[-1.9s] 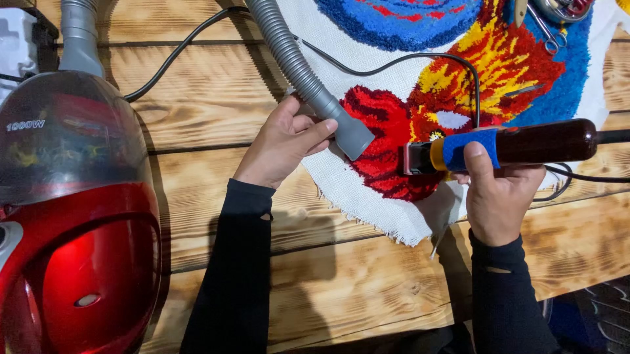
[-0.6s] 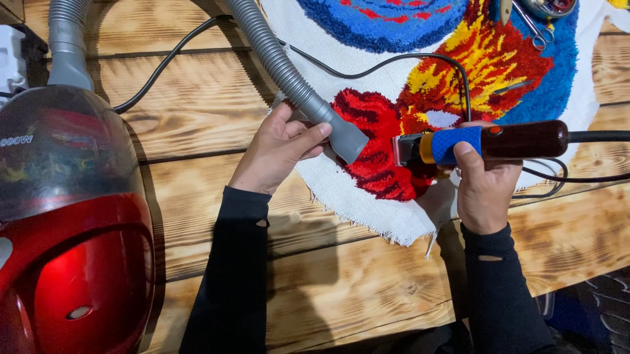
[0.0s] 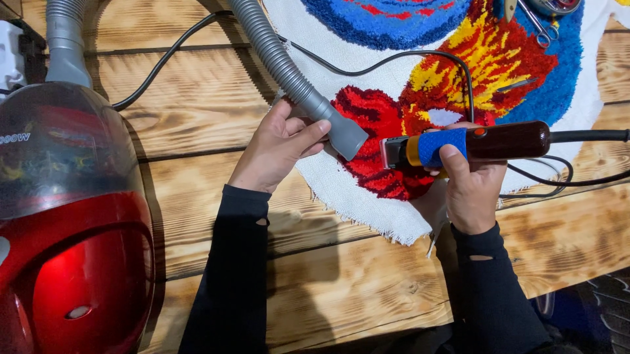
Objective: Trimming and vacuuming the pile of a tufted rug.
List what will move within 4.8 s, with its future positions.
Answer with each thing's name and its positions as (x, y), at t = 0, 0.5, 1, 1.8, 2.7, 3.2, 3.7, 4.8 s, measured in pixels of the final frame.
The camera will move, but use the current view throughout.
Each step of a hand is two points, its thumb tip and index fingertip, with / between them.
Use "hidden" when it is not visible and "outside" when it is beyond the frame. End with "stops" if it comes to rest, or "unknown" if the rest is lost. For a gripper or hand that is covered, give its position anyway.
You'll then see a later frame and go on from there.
brown electric clipper with blue grip: (469, 146) (470, 147) (460, 150) (454, 152) (455, 149) (445, 155) (476, 145) (468, 135)
right hand: (446, 148)/(453, 132) (447, 151)/(457, 132) (436, 156)/(446, 138) (427, 159)/(441, 133) (427, 160)/(439, 131) (419, 167)/(431, 136) (456, 144)/(458, 135) (446, 140)/(452, 127)

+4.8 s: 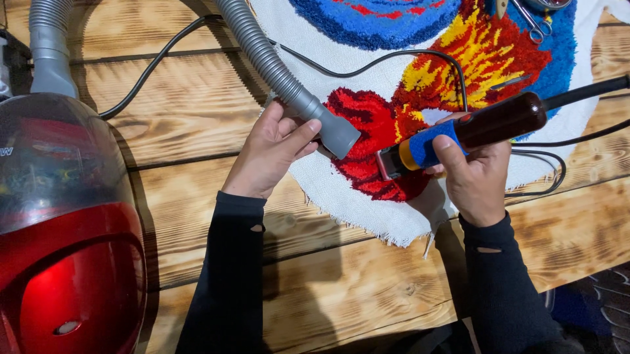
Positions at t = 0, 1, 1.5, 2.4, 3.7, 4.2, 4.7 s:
brown electric clipper with blue grip: (461, 134) (436, 134) (483, 133) (454, 134) (462, 137) (445, 140) (457, 139)
grey ribbed vacuum hose with nozzle: (263, 56) (254, 55) (238, 44) (253, 49) (241, 49) stops
left hand: (315, 124)/(310, 103) (308, 118)/(303, 99) (295, 109)/(289, 87) (309, 123)/(304, 100) (302, 126)/(294, 100) (295, 126)/(287, 101) (297, 125)/(291, 102)
right hand: (438, 139)/(445, 126) (413, 141)/(420, 125) (467, 140)/(470, 115) (435, 148)/(447, 122) (439, 150)/(453, 117) (424, 157)/(435, 120) (436, 156)/(446, 117)

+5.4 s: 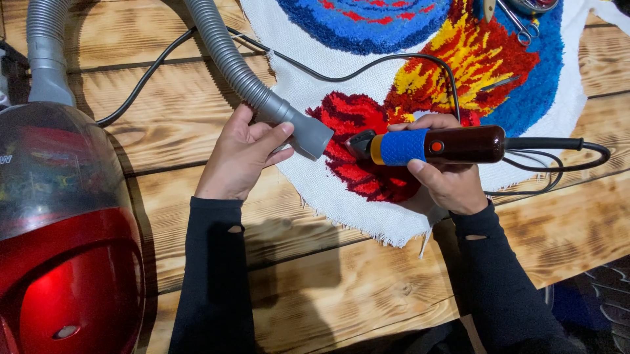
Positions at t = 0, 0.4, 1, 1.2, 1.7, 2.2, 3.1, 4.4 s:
brown electric clipper with blue grip: (428, 146) (434, 148) (428, 150) (423, 153) (436, 155) (412, 164) (404, 176) (395, 188)
grey ribbed vacuum hose with nozzle: (224, 55) (222, 55) (223, 54) (222, 53) (224, 52) (222, 51) (210, 50) (205, 49)
left hand: (288, 127)/(279, 107) (285, 126)/(276, 100) (283, 124)/(277, 100) (283, 124)/(277, 101) (286, 124)/(277, 100) (286, 125)/(277, 99) (277, 121)/(268, 98) (274, 116)/(262, 90)
right hand: (408, 162)/(417, 126) (413, 162)/(425, 128) (407, 166)/(420, 131) (402, 169)/(414, 133) (413, 167)/(431, 132) (391, 177)/(409, 143) (379, 187)/(404, 153) (370, 200)/(398, 165)

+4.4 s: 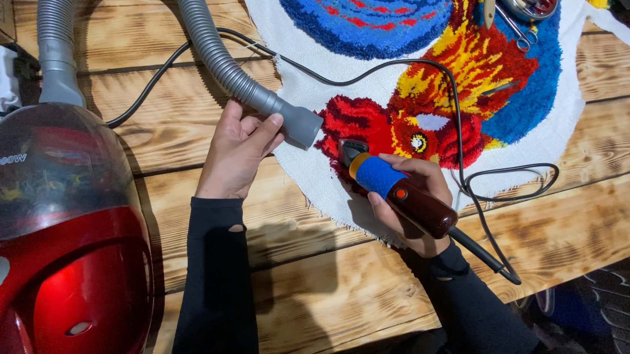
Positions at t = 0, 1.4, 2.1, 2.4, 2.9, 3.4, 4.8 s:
brown electric clipper with blue grip: (395, 188) (381, 195) (378, 194) (383, 201) (370, 201) (364, 199) (366, 192)
grey ribbed vacuum hose with nozzle: (212, 53) (220, 52) (208, 52) (208, 52) (232, 58) (213, 55) (208, 57)
left hand: (278, 119)/(266, 93) (283, 123)/(272, 97) (271, 120)/(261, 96) (268, 120)/(260, 94) (285, 127)/(280, 105) (277, 121)/(262, 92) (270, 119)/(259, 96)
right hand: (370, 200)/(398, 166) (357, 206)/(381, 173) (352, 205)/(380, 173) (357, 215)/(384, 181) (346, 211)/(372, 179) (339, 207)/(366, 176) (341, 204)/(369, 173)

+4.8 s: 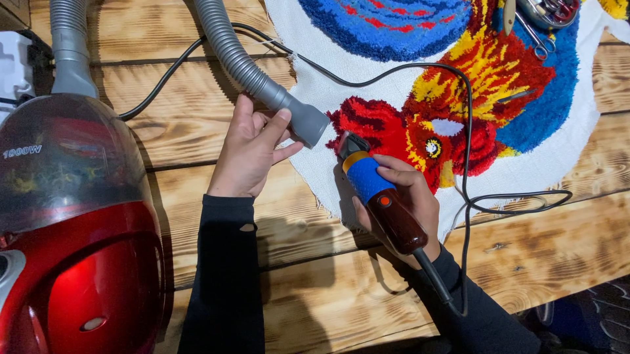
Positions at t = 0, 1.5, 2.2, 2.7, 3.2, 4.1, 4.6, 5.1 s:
brown electric clipper with blue grip: (380, 192) (443, 178) (520, 161) (528, 144) (510, 131) (493, 142) (486, 150) (476, 152)
grey ribbed vacuum hose with nozzle: (226, 48) (262, 56) (275, 52) (232, 46) (268, 46) (254, 41) (244, 39) (249, 41)
left hand: (286, 114)/(275, 90) (310, 127)/(304, 106) (337, 140)/(326, 112) (305, 145)/(287, 108) (346, 145)/(333, 115) (319, 122)/(307, 91) (313, 112)/(300, 90) (316, 112)/(307, 97)
right hand: (354, 203)/(385, 173) (416, 187)/(443, 157) (523, 159)/(501, 153) (545, 141)/(518, 167) (535, 117)/(477, 132) (458, 142)/(459, 144) (455, 146)/(450, 149) (439, 146)/(447, 143)

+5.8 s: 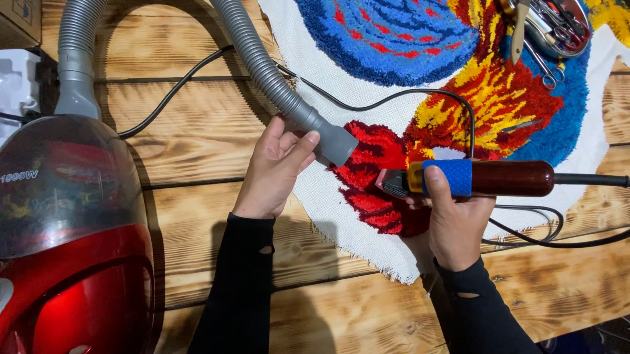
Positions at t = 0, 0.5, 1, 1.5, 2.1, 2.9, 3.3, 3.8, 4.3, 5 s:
brown electric clipper with blue grip: (469, 178) (453, 179) (451, 169) (458, 167) (447, 160) (442, 148) (432, 139) (439, 137) (428, 130) (445, 129)
right hand: (433, 170)/(436, 167) (416, 169)/(422, 169) (418, 161)/(420, 162) (426, 160)/(424, 163) (414, 155)/(410, 158) (404, 151)/(402, 154) (398, 146)/(411, 140) (401, 145)/(411, 146) (393, 140)/(406, 136) (407, 137)/(421, 132)

